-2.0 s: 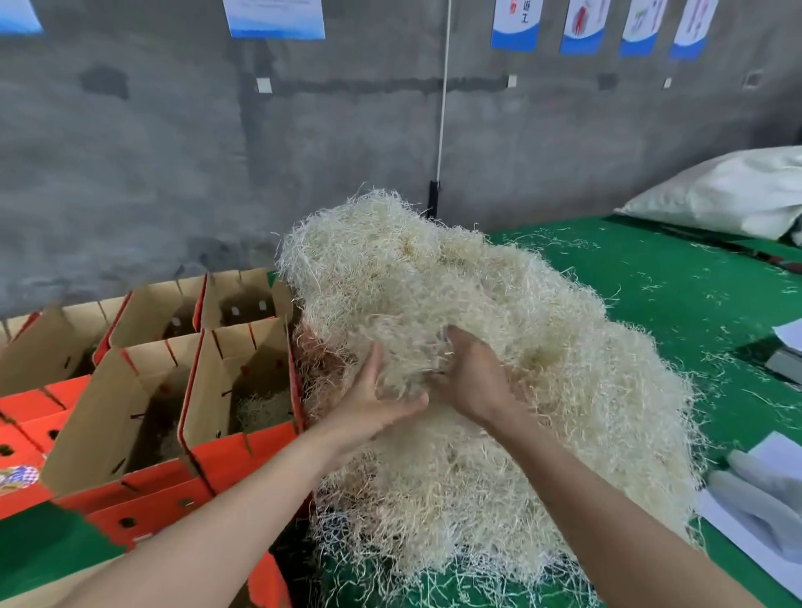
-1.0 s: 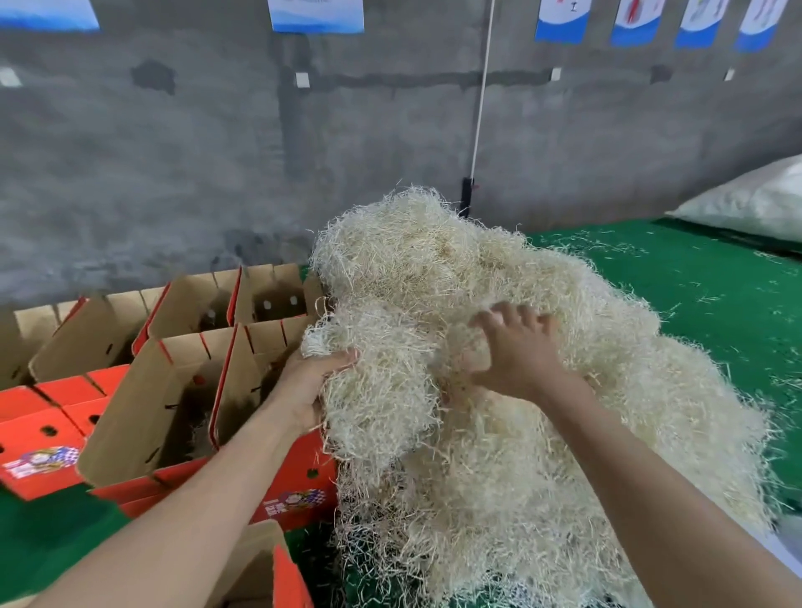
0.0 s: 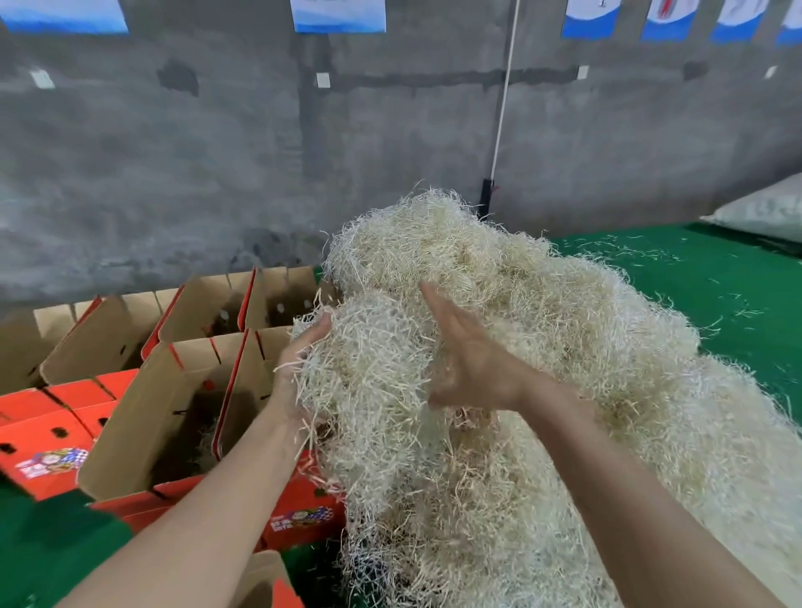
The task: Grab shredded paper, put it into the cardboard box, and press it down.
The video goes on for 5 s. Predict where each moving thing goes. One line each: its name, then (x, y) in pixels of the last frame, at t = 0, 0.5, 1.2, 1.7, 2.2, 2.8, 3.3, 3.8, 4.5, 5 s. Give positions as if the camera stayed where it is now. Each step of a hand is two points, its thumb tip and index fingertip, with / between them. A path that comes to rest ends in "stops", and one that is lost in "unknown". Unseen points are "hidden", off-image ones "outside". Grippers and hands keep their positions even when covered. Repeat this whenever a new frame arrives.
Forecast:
bunch of shredded paper: (366, 382) (381, 383) (402, 383) (373, 311) (285, 299) (49, 562) outside outside outside outside

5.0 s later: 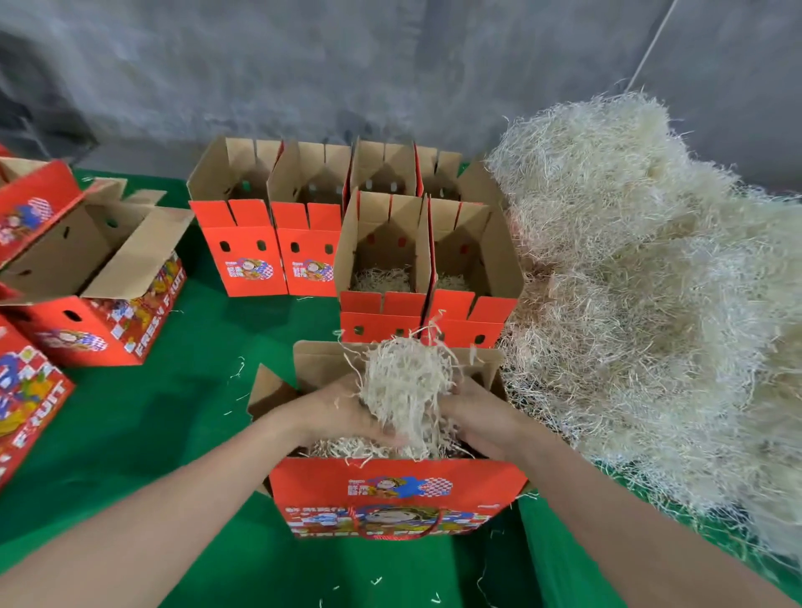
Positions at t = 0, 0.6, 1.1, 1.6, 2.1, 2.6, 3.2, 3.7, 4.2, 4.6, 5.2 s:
bunch of shredded paper: (403, 395) (402, 414) (397, 409) (410, 401) (398, 401) (397, 396) (385, 393) (389, 394) (385, 391) (395, 401) (393, 429)
left hand: (388, 444)/(400, 405) (353, 436)/(370, 408) (366, 426)/(361, 431) (340, 401)/(345, 387) (339, 407)/(344, 367) (402, 431)/(397, 391) (383, 400)/(376, 361) (360, 400)/(356, 355) (367, 421)/(376, 378) (322, 428)/(316, 366) (374, 431)/(350, 431)
right hand: (420, 419)/(408, 389) (454, 435)/(436, 359) (416, 438)/(420, 397) (461, 401)/(456, 366) (443, 393)/(455, 367) (398, 416)/(397, 394) (387, 434)/(388, 410) (432, 366)/(436, 372) (428, 397)/(402, 397) (455, 406)/(456, 360) (414, 429)/(419, 397)

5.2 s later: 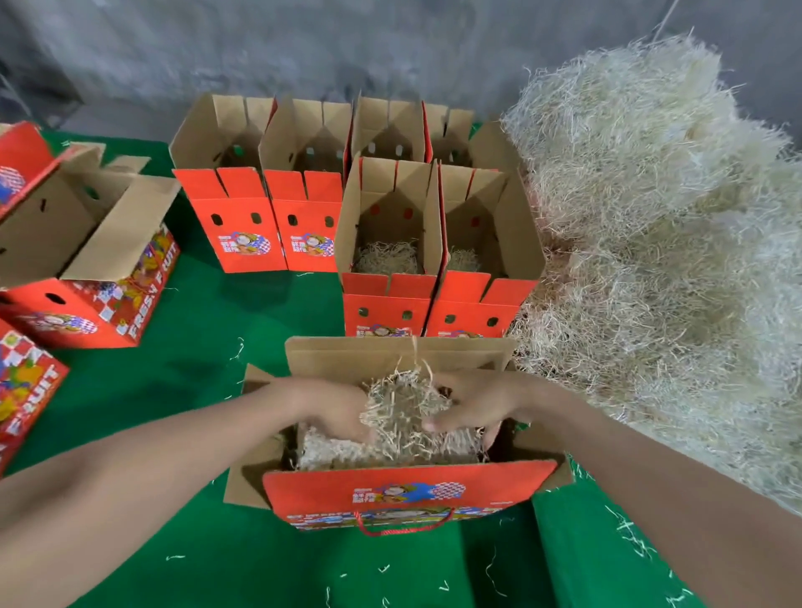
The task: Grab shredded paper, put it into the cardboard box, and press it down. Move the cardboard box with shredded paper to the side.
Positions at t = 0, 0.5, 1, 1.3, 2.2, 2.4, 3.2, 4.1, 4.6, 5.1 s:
bunch of shredded paper: (401, 424) (385, 441) (385, 431) (390, 443) (372, 445) (373, 444) (384, 453) (392, 458) (364, 457) (364, 457)
red cardboard fruit box: (401, 451) (401, 451) (401, 451) (401, 451) (401, 451) (401, 451) (401, 451) (401, 451) (377, 438) (306, 459)
left hand: (381, 426)/(355, 424) (352, 441)/(340, 443) (351, 474)/(350, 473) (341, 499)/(343, 489) (331, 480)/(350, 458) (316, 478)/(325, 468) (335, 495)/(349, 488) (346, 450)/(349, 450) unknown
right hand: (424, 428)/(428, 389) (438, 434)/(441, 434) (427, 460)/(427, 464) unknown

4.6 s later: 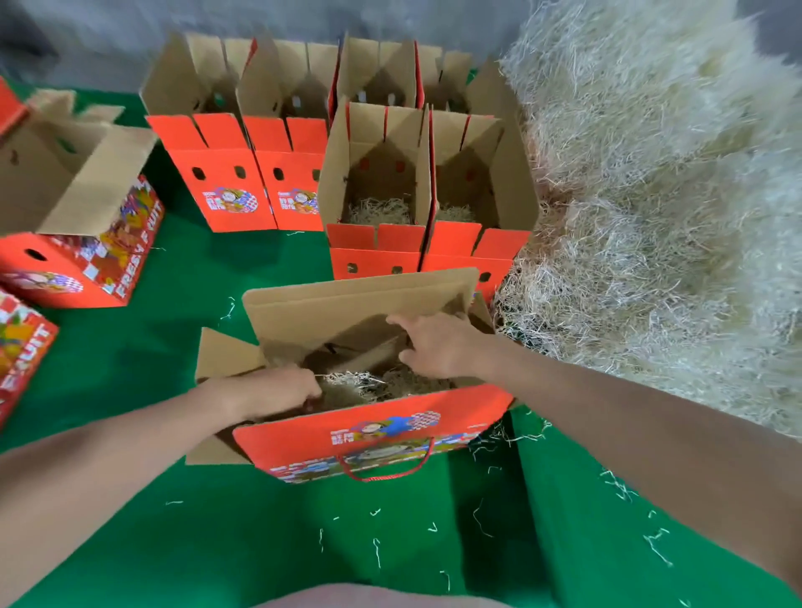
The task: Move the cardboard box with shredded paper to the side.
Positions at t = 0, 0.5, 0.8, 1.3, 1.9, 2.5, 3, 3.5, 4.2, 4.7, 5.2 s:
red cardboard fruit box: (363, 389) (288, 404) (293, 408) (309, 410) (325, 389) (284, 379) (272, 253) (284, 215) (280, 201) (282, 182) (282, 182)
right hand: (402, 349)/(387, 315) (293, 288)/(277, 275) (391, 330)/(385, 332) (363, 461)/(376, 466) (454, 251)/(430, 294) (355, 317)/(369, 320) (290, 248)/(306, 272) (301, 223)/(320, 198) (264, 229)/(258, 193) (66, 221)/(75, 210) (39, 161)/(23, 154)

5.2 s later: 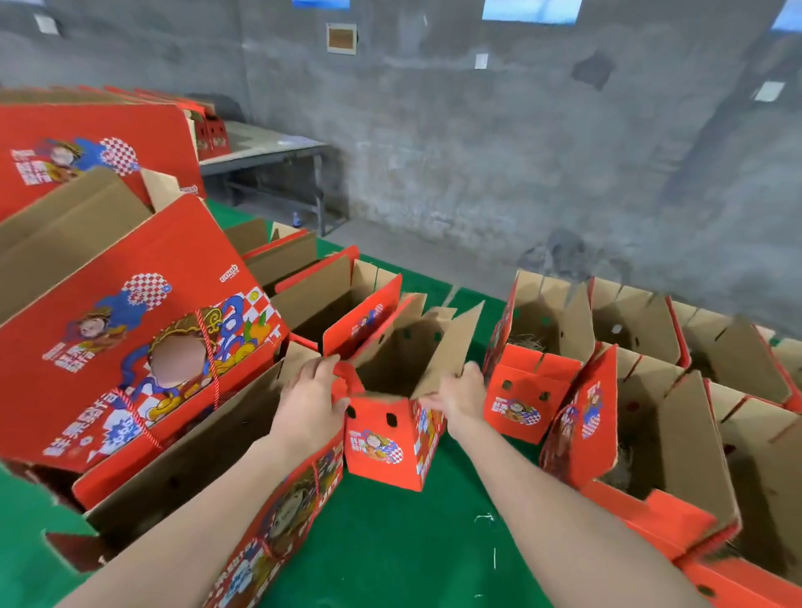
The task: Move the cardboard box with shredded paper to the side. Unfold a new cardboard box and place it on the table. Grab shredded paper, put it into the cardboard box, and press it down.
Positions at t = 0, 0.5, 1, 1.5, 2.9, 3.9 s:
red cardboard fruit box: (401, 389) (484, 514) outside outside outside outside
left hand: (343, 392)/(334, 352) (452, 381)/(454, 349) outside outside outside outside
right hand: (451, 377)/(448, 373) (608, 471)/(609, 462) outside outside outside outside

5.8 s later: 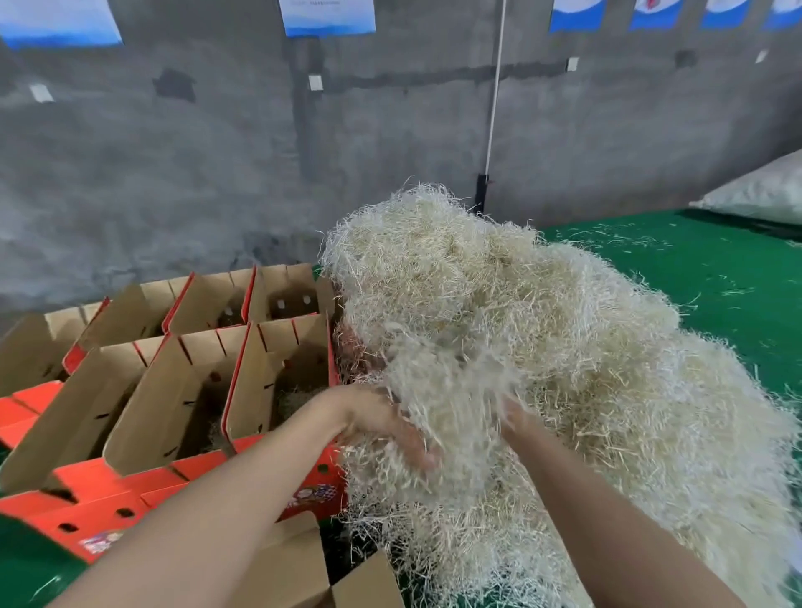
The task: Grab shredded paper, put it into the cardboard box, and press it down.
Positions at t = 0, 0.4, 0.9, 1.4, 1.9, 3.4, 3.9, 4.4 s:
bunch of shredded paper: hidden (403, 355) (300, 340) (120, 313) outside outside outside outside

